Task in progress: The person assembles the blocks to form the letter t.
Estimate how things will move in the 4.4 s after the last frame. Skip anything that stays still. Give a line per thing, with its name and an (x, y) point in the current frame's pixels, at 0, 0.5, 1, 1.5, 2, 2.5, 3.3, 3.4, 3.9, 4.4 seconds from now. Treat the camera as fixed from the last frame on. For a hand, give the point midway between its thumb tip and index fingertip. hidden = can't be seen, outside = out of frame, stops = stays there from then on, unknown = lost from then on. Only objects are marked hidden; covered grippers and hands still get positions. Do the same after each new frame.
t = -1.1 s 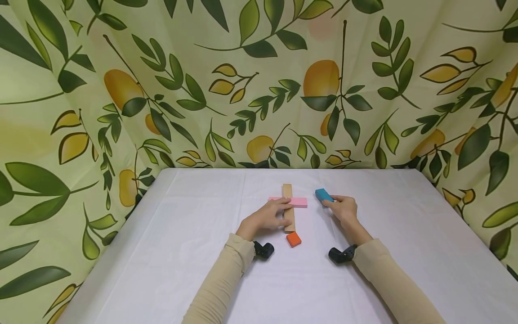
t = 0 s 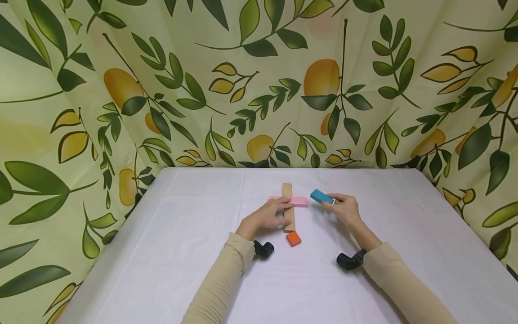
blue rectangular block: (321, 198) (321, 203) (321, 206) (321, 210) (321, 216) (321, 220) (320, 227) (319, 228) (320, 235) (318, 242)
right hand: (329, 201) (329, 206) (329, 210) (328, 214) (328, 218) (327, 224) (326, 231) (325, 231) (326, 239) (325, 246)

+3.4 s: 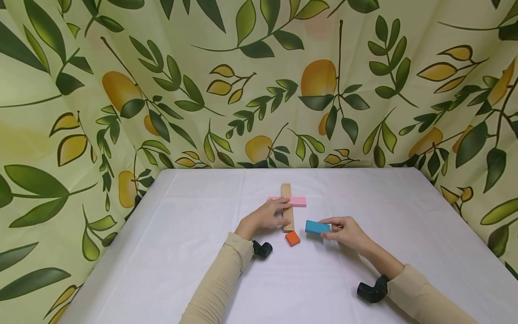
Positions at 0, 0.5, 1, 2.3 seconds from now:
blue rectangular block: (318, 228) (318, 235) (317, 241) (313, 246)
right hand: (324, 231) (325, 238) (323, 245) (320, 250)

